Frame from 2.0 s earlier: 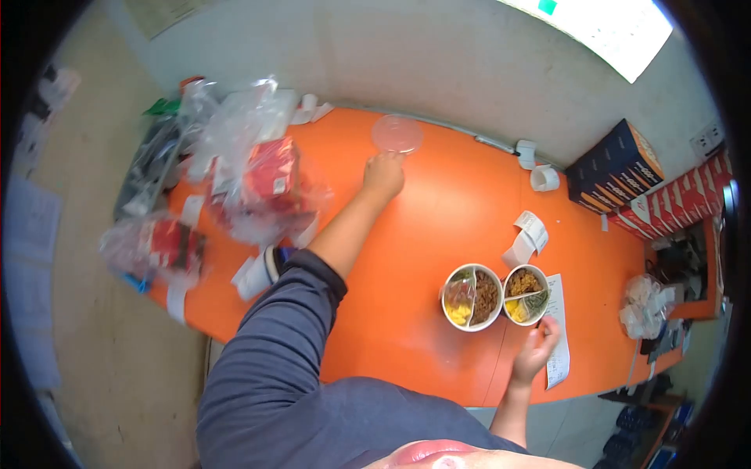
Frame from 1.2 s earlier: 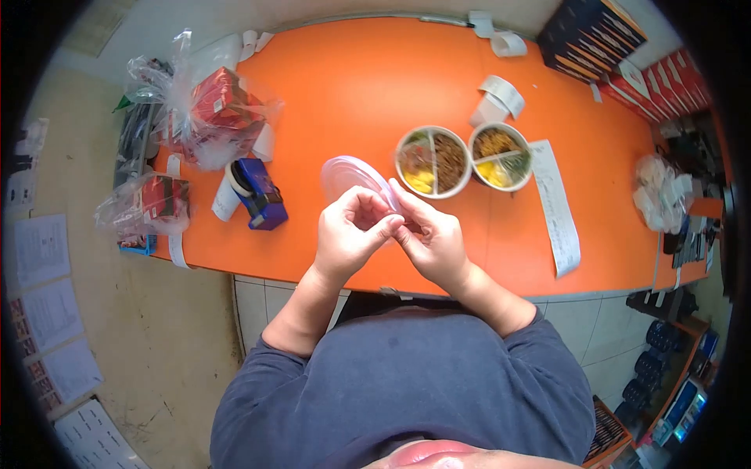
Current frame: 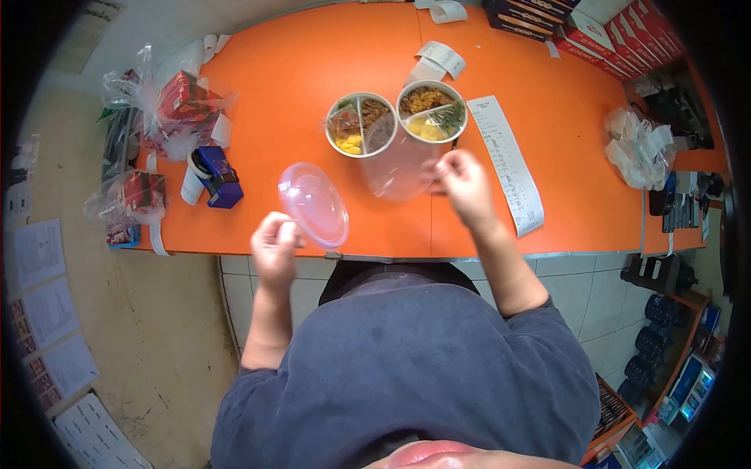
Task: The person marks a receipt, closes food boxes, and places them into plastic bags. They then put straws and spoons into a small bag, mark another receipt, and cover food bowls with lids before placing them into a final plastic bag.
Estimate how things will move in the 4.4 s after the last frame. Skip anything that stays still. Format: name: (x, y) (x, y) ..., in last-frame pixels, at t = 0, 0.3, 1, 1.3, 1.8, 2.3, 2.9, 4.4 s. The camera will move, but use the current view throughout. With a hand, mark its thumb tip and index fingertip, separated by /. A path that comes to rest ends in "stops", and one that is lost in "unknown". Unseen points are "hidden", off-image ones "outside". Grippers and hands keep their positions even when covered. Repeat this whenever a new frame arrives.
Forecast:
paper food bowl with brown meat and egg: (360, 125) (360, 125) (360, 125) (360, 125) (343, 151) (345, 150) (349, 136) (349, 136)
clear round plastic lid: (399, 162) (429, 70) (336, 136) (333, 139) (337, 144) (342, 147) (348, 133) (348, 133)
clear round plastic lid: (313, 204) (282, 174) (264, 172) (264, 172) (264, 172) (264, 172) (255, 174) (426, 98)
clear round plastic lid: (313, 204) (282, 174) (264, 172) (264, 172) (264, 172) (264, 172) (256, 174) (506, 100)
left hand: (293, 223)/(296, 233) (257, 180)/(249, 175) (308, 160)/(313, 147) (301, 151)/(310, 149) (307, 157)/(307, 153) (317, 156)/(319, 154) (267, 183)/(258, 177) (408, 122)/(412, 116)
right hand: (438, 163)/(438, 164) (453, 99)/(468, 88) (362, 170)/(350, 165) (355, 178)/(352, 163) (326, 166)/(328, 140) (327, 182)/(320, 134) (318, 149)/(316, 131) (523, 117)/(522, 117)

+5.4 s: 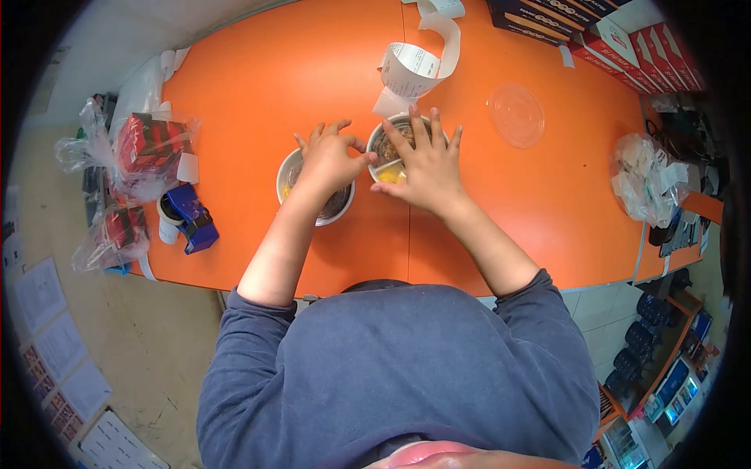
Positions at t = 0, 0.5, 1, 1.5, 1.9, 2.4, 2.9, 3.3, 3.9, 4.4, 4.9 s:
paper food bowl with fried pieces, egg and greens: (402, 155) (406, 154) (410, 152) (377, 155) (323, 176) (311, 176) stops
clear round plastic lid: (402, 152) (408, 155) (414, 148) (367, 166) (292, 194) hidden hidden hidden (294, 203) stops
clear plastic bag: hidden hidden hidden hidden hidden (96, 160) (133, 122) (79, 252) (227, 447) (272, 407) (271, 411)
left hand: (372, 158)/(360, 151) (385, 162)/(374, 104) (431, 189)/(424, 117) (321, 133)/(320, 123) (262, 171)/(254, 154) (124, 258)/(123, 250) (145, 261)/(145, 253) (84, 254)/(84, 234) outside/(254, 444) (229, 396)/(213, 386) (268, 405)/(262, 410)
right hand: (379, 183)/(387, 123) (440, 127)/(453, 101) (435, 128)/(438, 136) (411, 122)/(406, 124) (323, 145)/(323, 123) (100, 172)/(103, 172) (124, 105)/(128, 104) (100, 277)/(96, 275) (229, 418)/(195, 397) (284, 392)/(284, 384) (275, 411)/(266, 394)

